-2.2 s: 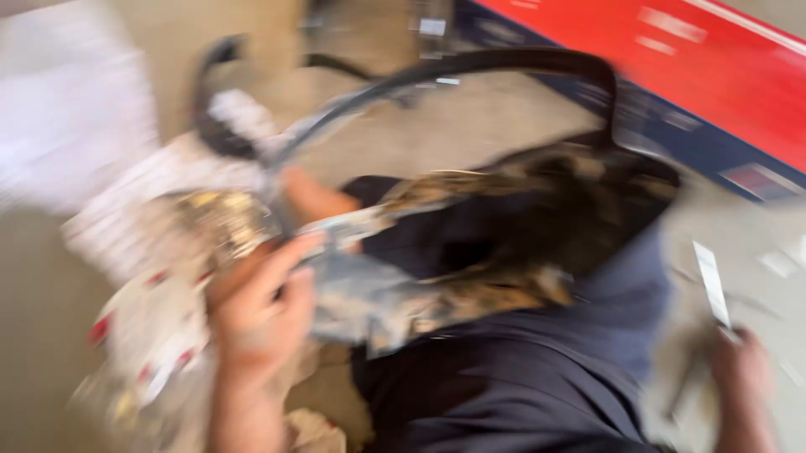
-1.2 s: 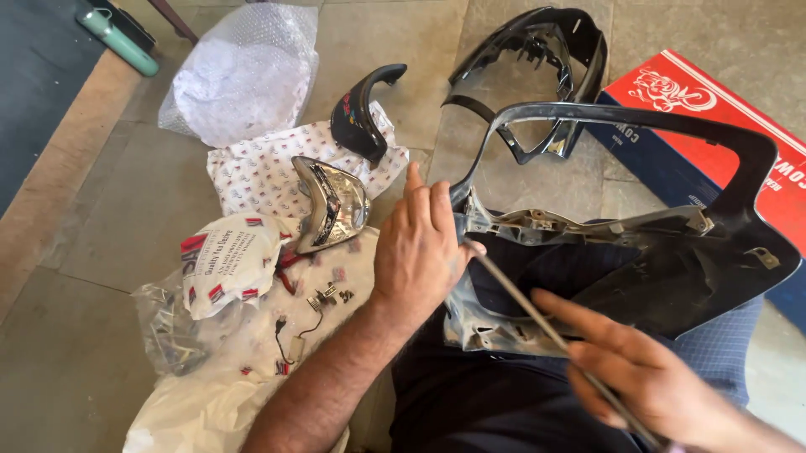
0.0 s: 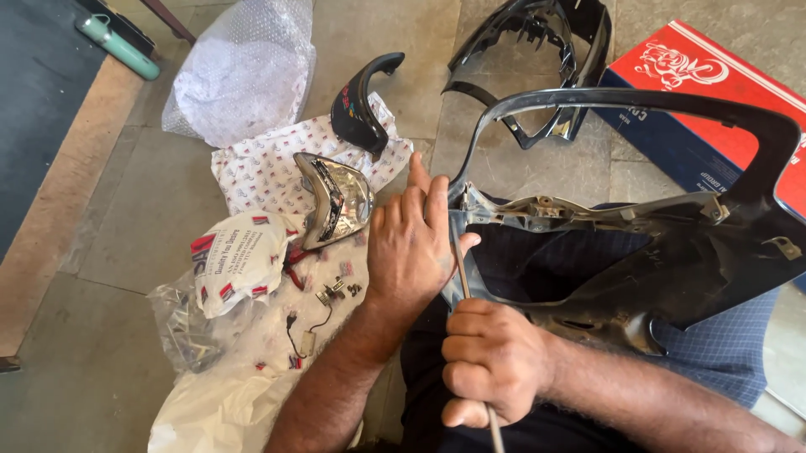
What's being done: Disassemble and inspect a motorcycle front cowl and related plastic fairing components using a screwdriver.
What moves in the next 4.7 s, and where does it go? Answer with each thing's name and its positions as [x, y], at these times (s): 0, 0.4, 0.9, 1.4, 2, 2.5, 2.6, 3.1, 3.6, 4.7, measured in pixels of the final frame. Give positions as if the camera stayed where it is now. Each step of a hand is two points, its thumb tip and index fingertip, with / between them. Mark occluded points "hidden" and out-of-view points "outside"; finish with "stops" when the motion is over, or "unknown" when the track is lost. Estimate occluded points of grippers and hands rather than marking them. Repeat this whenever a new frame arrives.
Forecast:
dusty black motorcycle front cowl: [617, 229] [620, 227] [624, 226] [628, 227] [630, 233] [622, 236] [618, 233] [591, 211] [563, 220] [573, 164]
long screwdriver with maroon handle: [481, 359] [472, 357] [463, 351] [446, 351] [441, 352] [440, 349] [441, 345] [533, 431] hidden hidden
small metal clip: [785, 248] [789, 246] hidden hidden hidden hidden hidden [781, 231] [762, 243] hidden
left hand: [475, 242]/[437, 175] [468, 230]/[439, 177] [473, 228]/[440, 177] [469, 225]/[431, 203] [474, 243]/[445, 182] [481, 229]/[432, 173] [472, 230]/[426, 182] [446, 227]/[417, 199] [391, 204]/[440, 194] [491, 169]/[518, 163]
right hand: [443, 419]/[465, 379] [427, 414]/[463, 376] [416, 401]/[454, 371] [390, 417]/[430, 382] [390, 406]/[423, 374] [389, 401]/[423, 368] [388, 403]/[422, 372] [558, 426]/[586, 416] outside [679, 265]/[790, 221]

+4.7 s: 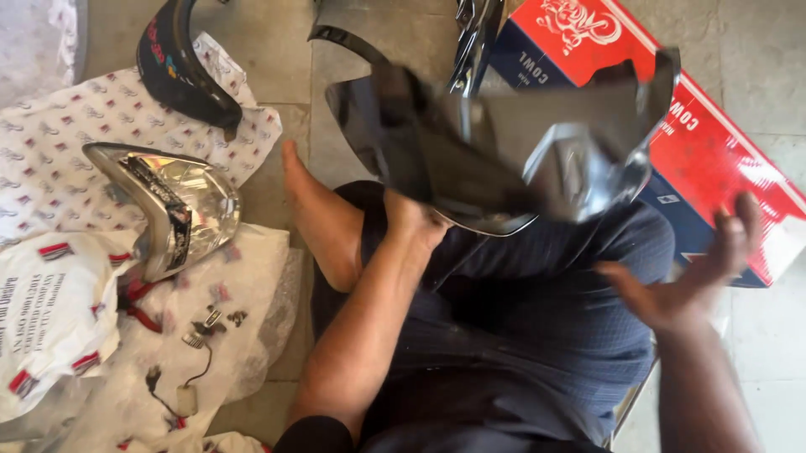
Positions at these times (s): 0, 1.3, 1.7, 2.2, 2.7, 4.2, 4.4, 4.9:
dusty black motorcycle front cowl: [497, 138] [497, 11] [487, 108] [533, 211] [489, 276] [572, 325] [576, 343] [564, 350]
small metal clip: hidden hidden hidden [706, 217] [693, 276] hidden hidden hidden
left hand: [402, 142]/[434, 135] [395, 131]/[448, 120] [441, 165]/[436, 150] [436, 224]/[435, 202] [284, 337]/[316, 273] [675, 339]/[686, 304] [650, 374]/[668, 324] [713, 393]/[655, 335]
right hand: [608, 256]/[713, 215] [481, 190]/[475, 148] [479, 233]/[463, 208] [700, 258]/[622, 217] [616, 266]/[627, 242] [633, 349]/[644, 327] [626, 371]/[633, 345] [623, 372]/[610, 374]

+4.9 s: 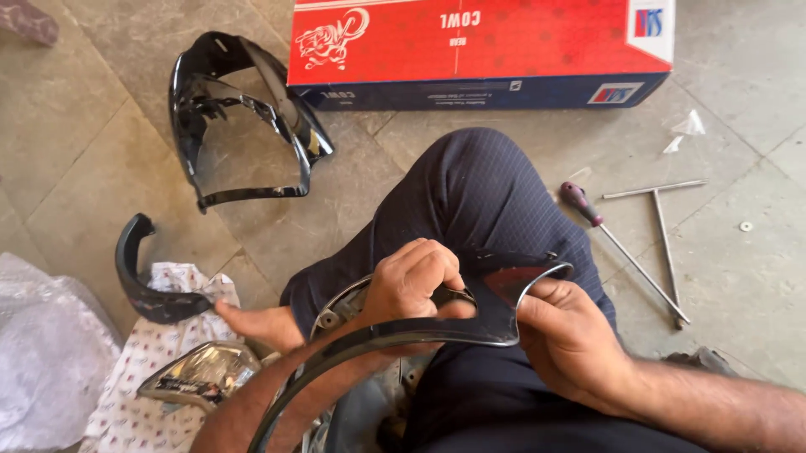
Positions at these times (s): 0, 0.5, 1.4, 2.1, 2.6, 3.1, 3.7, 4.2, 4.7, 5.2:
dusty black motorcycle front cowl: [397, 346] [399, 335] [400, 330] [394, 326] [399, 338] [387, 315] [362, 297] [332, 326] [348, 297] [357, 301]
small metal clip: hidden hidden hidden hidden [637, 239] hidden hidden [385, 167] hidden hidden
left hand: [483, 317]/[447, 287] [489, 302]/[455, 285] [481, 293]/[448, 278] [475, 278]/[437, 274] [419, 276]/[431, 263] [318, 306]/[312, 270] [334, 274]/[357, 278] [363, 237]/[368, 212] [384, 217]/[380, 195] [379, 233]/[383, 203]
right hand: [517, 303]/[508, 312] [504, 289]/[492, 281] [509, 283]/[493, 287] [524, 292]/[518, 299] [659, 235]/[642, 240] [475, 186]/[466, 189] [362, 139]/[356, 139] [376, 137]/[368, 131] [518, 68]/[510, 53] [652, 157]/[643, 162]

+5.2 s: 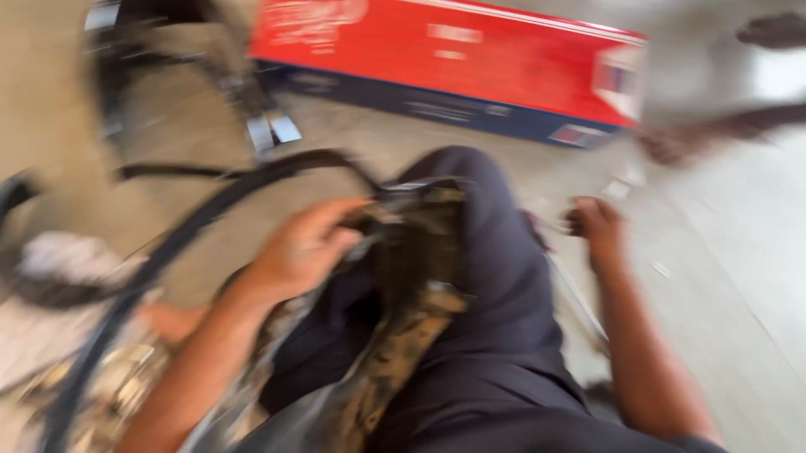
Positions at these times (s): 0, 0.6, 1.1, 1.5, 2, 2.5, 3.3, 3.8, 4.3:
dusty black motorcycle front cowl: [315, 308] [381, 335] [380, 315] [329, 284] [320, 279] [284, 320] [275, 355] [289, 291] [304, 272]
small metal clip: hidden hidden [250, 238] [181, 297] hidden hidden hidden hidden hidden
left hand: [354, 238]/[361, 206] [330, 316]/[352, 272] [253, 250]/[252, 237] [191, 313]/[194, 307] [204, 415]/[207, 419] outside/[100, 366] outside [356, 167]/[353, 156] [397, 158]/[399, 159]
right hand: [583, 198]/[574, 201] [326, 208]/[314, 203] [259, 238]/[260, 230] [287, 247]/[272, 233] [304, 249]/[295, 238] [370, 182]/[338, 185] [423, 232]/[422, 123] [418, 189]/[425, 105] [424, 184]/[437, 104]

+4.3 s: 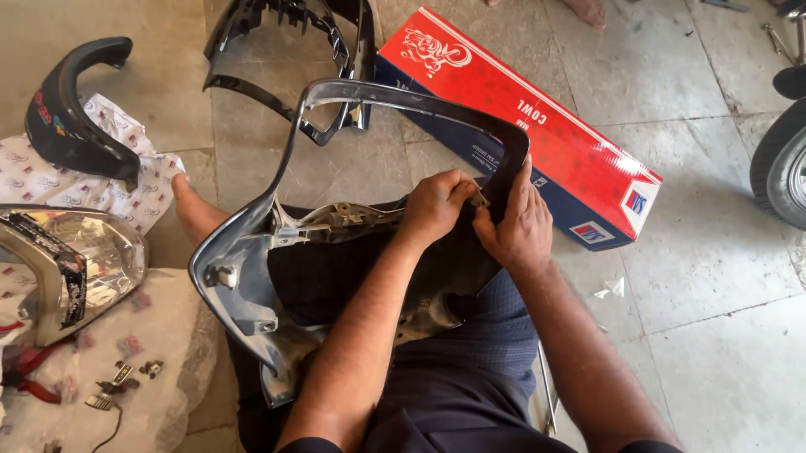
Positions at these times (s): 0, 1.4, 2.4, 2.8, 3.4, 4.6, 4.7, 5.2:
dusty black motorcycle front cowl: [353, 239] [354, 242] [362, 244] [362, 246] [343, 235] [331, 241] stops
long screwdriver with maroon handle: [547, 384] [547, 384] [547, 384] [547, 384] [547, 384] [727, 346] [723, 349] [656, 247]
left hand: [473, 185]/[470, 187] [484, 184]/[475, 196] [490, 181]/[473, 198] [487, 178]/[476, 192] [496, 238]/[492, 206] [490, 267]/[479, 228] stops
right hand: [484, 212]/[532, 157] [483, 216]/[536, 165] [478, 213]/[535, 165] [478, 209]/[533, 159] [607, 296]/[603, 294] outside/[798, 367] outside outside/[802, 275]

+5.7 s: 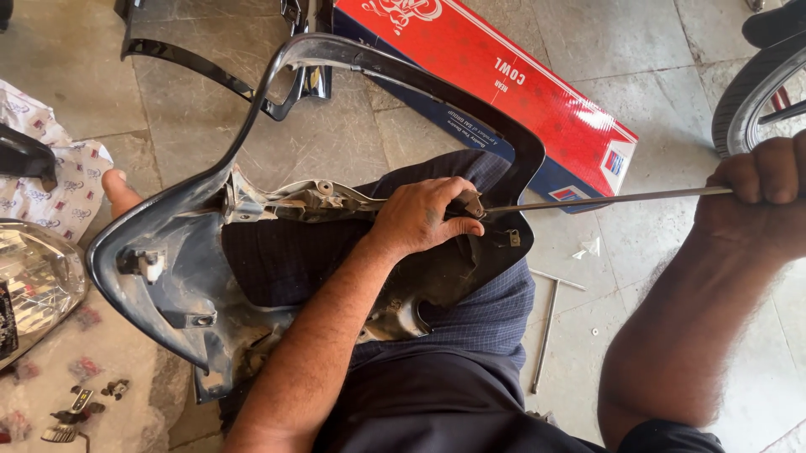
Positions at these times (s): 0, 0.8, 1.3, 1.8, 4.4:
dusty black motorcycle front cowl: [315, 220] [320, 221] [311, 219] [305, 222] [353, 216]
long screwdriver with maroon handle: [674, 194] [640, 132] hidden hidden [644, 302]
left hand: [484, 234]/[472, 196] [478, 233]/[458, 193] [482, 232]/[463, 191] [480, 228]/[456, 192] [472, 186]/[458, 196]
right hand: outside [803, 59]/[762, 82] unknown

